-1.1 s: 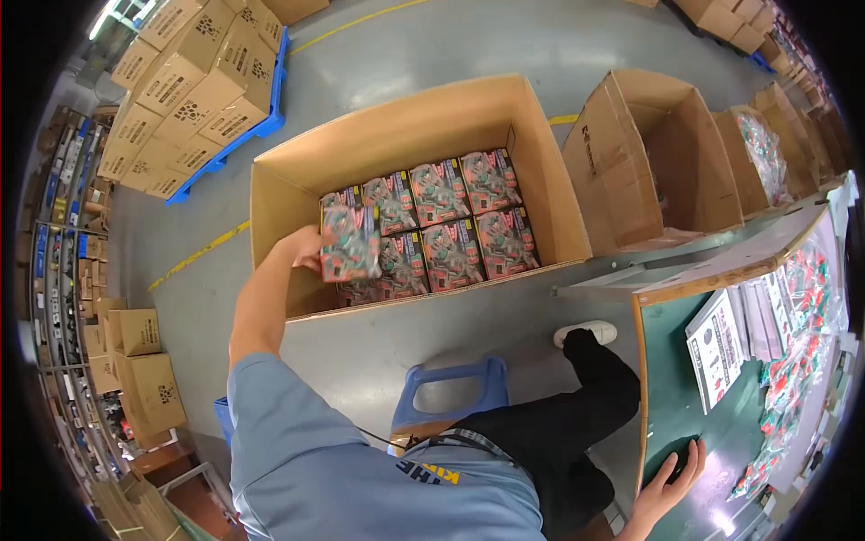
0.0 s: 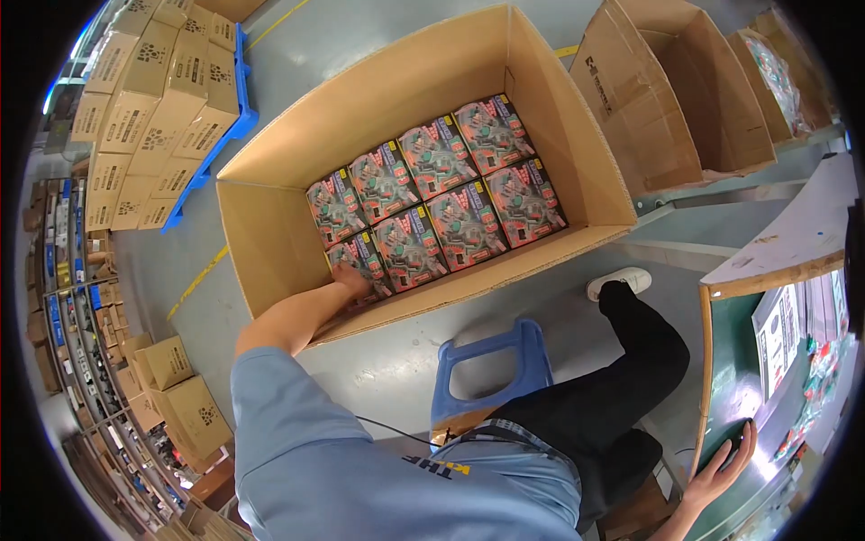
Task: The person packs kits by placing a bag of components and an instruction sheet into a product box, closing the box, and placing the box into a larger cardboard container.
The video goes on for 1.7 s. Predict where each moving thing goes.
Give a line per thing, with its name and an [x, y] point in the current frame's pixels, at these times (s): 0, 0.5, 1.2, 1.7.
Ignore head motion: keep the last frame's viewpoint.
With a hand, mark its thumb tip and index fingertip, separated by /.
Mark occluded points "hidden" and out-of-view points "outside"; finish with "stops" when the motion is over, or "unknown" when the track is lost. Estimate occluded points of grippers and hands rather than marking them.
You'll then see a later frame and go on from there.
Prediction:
left hand: [363, 284]/[347, 265] [381, 264]/[353, 239] [384, 267]/[361, 256] [697, 340]/[698, 321]
right hand: [735, 445]/[752, 424] [734, 446]/[751, 426] [732, 445]/[749, 425] [732, 456]/[752, 445]

